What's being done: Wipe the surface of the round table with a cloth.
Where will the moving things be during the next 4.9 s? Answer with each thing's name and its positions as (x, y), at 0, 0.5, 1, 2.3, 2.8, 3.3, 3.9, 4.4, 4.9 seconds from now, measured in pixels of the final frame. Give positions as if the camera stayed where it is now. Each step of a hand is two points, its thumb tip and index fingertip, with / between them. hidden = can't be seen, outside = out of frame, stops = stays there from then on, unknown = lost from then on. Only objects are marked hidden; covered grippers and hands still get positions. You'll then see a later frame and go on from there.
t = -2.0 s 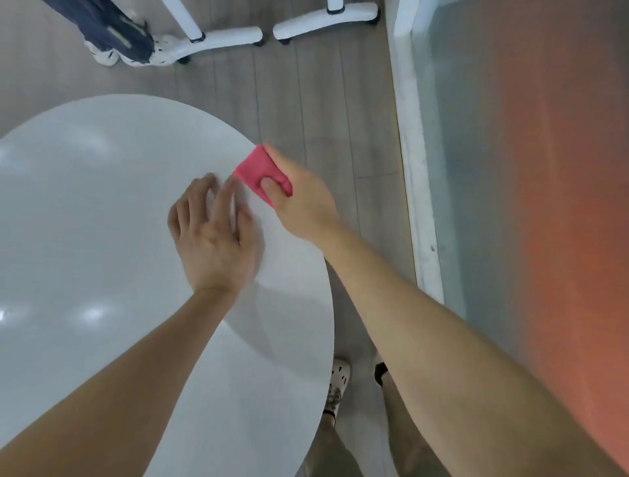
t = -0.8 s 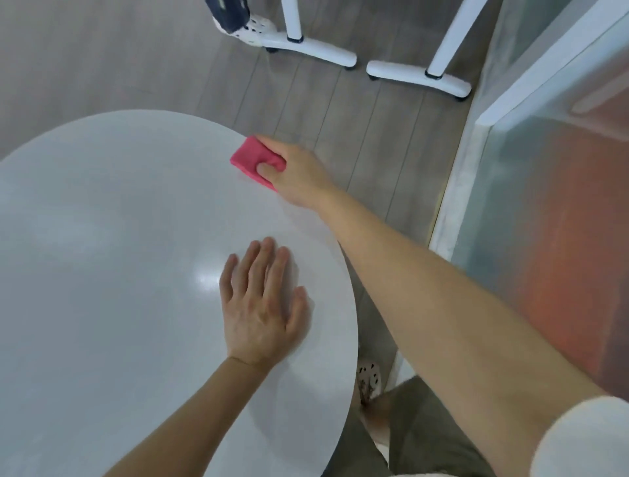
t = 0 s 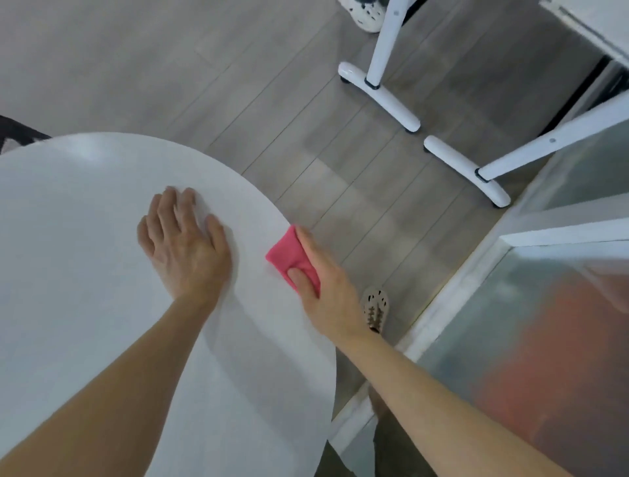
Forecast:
pink cloth with black trim: (293, 260) (251, 204) (186, 165) (125, 150) (38, 159) outside outside outside outside
left hand: (205, 217)/(184, 193) (204, 222)/(182, 197) (204, 219)/(181, 196) (131, 204)/(118, 193) (9, 199)/outside (16, 201)/outside (25, 202)/outside (26, 201)/outside outside
right hand: (293, 265)/(297, 223) (255, 211)/(250, 174) (193, 168)/(179, 135) (132, 147)/(100, 128) (40, 157)/(9, 156) outside outside outside outside

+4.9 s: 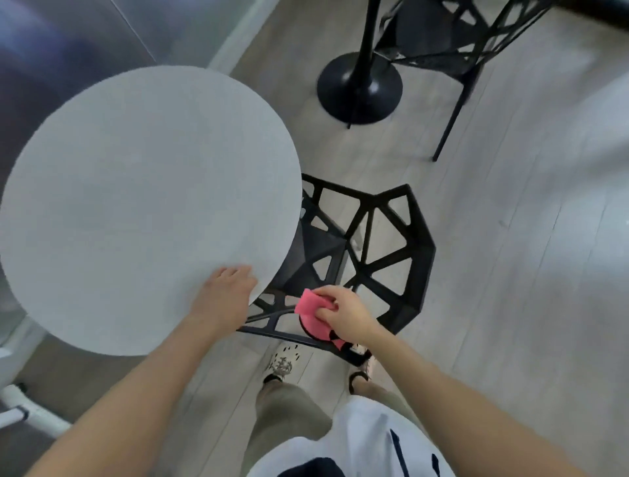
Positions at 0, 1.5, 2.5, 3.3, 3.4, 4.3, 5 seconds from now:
pink cloth with black trim: (316, 317) (439, 109) outside outside outside outside outside
left hand: (241, 296)/(255, 286) (435, 70)/(414, 102) outside outside outside outside outside
right hand: (318, 312)/(311, 294) (559, 39)/(540, 41) outside outside outside outside outside

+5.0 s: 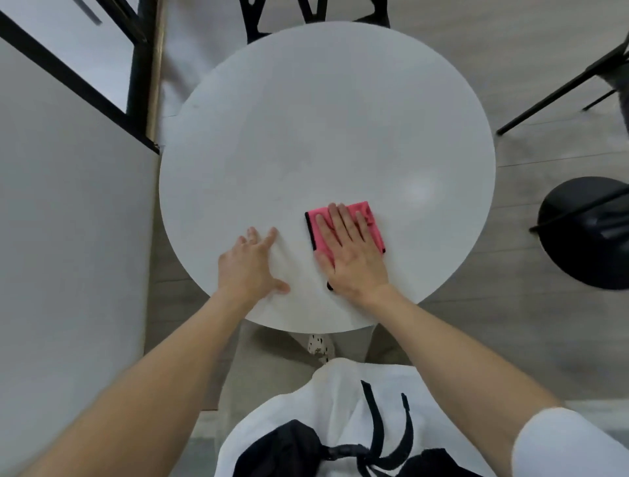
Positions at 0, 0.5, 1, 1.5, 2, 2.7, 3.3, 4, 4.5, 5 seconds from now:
pink cloth with black trim: (345, 235) (341, 228) (336, 248) (270, 231) (243, 219) (203, 187) (218, 166) (230, 146) (334, 187) (302, 219)
left hand: (294, 288)/(275, 223) (233, 236)/(233, 201) (201, 241)/(216, 180) (202, 241)/(216, 175) (199, 240)/(216, 176) (174, 171)/(195, 125) (184, 170)/(217, 105) (186, 169)/(217, 102) (197, 131)/(219, 111) (192, 134)/(205, 113)
right hand: (319, 249)/(323, 211) (316, 221)/(343, 197) (315, 242)/(339, 217) (252, 238)/(254, 207) (220, 224)/(231, 194) (186, 176)/(211, 159) (201, 158)/(224, 139) (208, 148)/(226, 122) (323, 167)/(356, 172) (296, 200)/(327, 203)

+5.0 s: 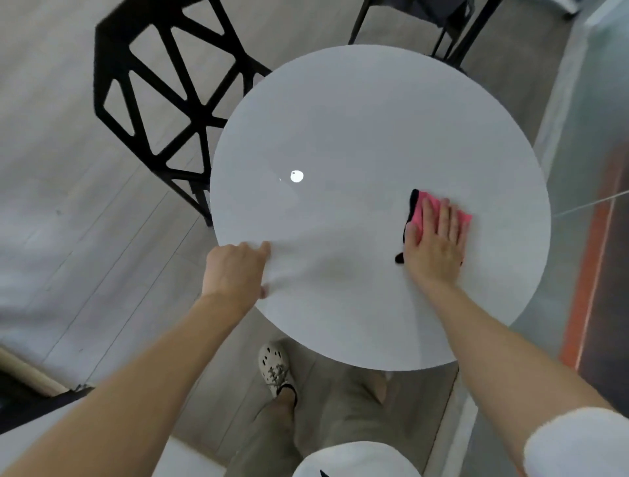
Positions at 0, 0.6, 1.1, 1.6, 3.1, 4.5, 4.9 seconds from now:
pink cloth with black trim: (435, 227) (362, 150) (326, 122) (322, 114) (304, 77) (361, 69) (292, 72)
left hand: (266, 282)/(259, 251) (254, 282)/(247, 251) (238, 280)/(244, 248) (274, 244)/(226, 195) (277, 247)/(231, 195) (330, 180)/(318, 104) (331, 180)/(321, 100)
right hand: (413, 222)/(432, 199) (337, 151)/(348, 127) (301, 133)/(305, 102) (299, 121)/(307, 93) (281, 83)/(286, 58) (343, 86)/(343, 59) (272, 83)/(266, 61)

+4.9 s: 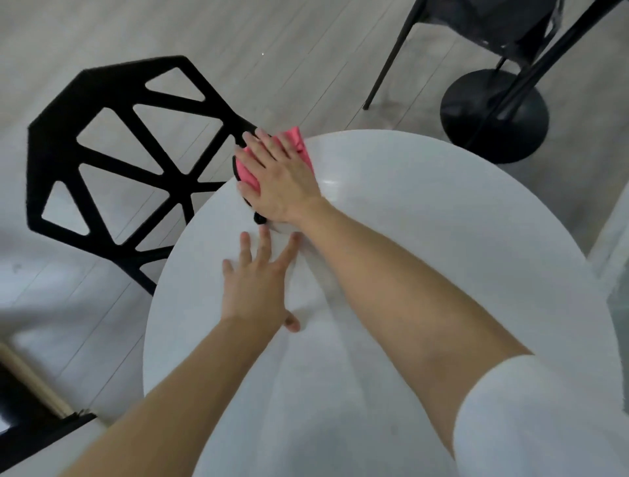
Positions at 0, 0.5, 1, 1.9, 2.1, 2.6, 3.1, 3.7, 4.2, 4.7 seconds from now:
pink cloth with black trim: (274, 164) (338, 162) (520, 232) (415, 169) (504, 233) (423, 172) (560, 297) (590, 346) (568, 359) (589, 400)
left hand: (304, 322)/(298, 220) (303, 321)/(297, 219) (307, 328)/(301, 222) (397, 360)/(410, 248) (400, 363)/(411, 249) (395, 359)/(407, 248) (398, 366)/(410, 250) (394, 368)/(409, 250) stops
right hand: (243, 185)/(243, 148) (307, 157)/(327, 127) (492, 210)/(539, 196) (389, 159)/(413, 127) (475, 222)/(501, 191) (392, 164)/(421, 132) (533, 268)/(587, 265) (563, 312)/(614, 305) (532, 341)/(573, 311) (554, 377)/(595, 348)

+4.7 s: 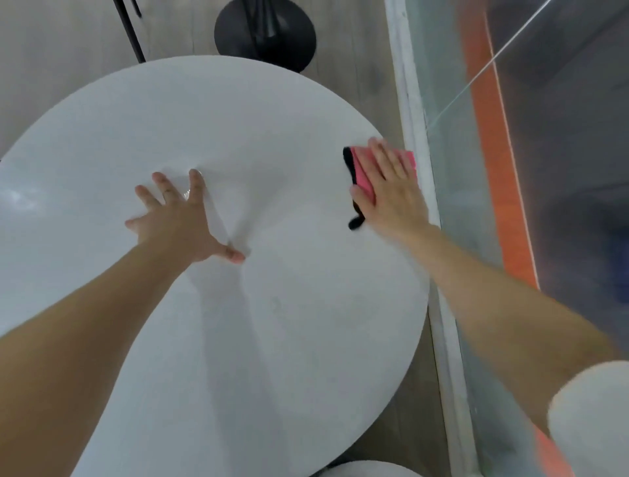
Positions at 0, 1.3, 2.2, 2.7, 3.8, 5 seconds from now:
pink cloth with black trim: (381, 180) (182, 273) (131, 227) (151, 257) (92, 330) (121, 325)
left hand: (251, 265)/(198, 167) (80, 303)/(58, 282) (79, 302)/(56, 281) (91, 301)/(74, 277) (30, 330)/(91, 304) (76, 384)/(81, 246)
right hand: (354, 181)/(364, 144) (183, 302)/(142, 275) (93, 258)/(103, 199) (138, 295)/(149, 280) (77, 295)/(168, 309) (170, 358)/(227, 302)

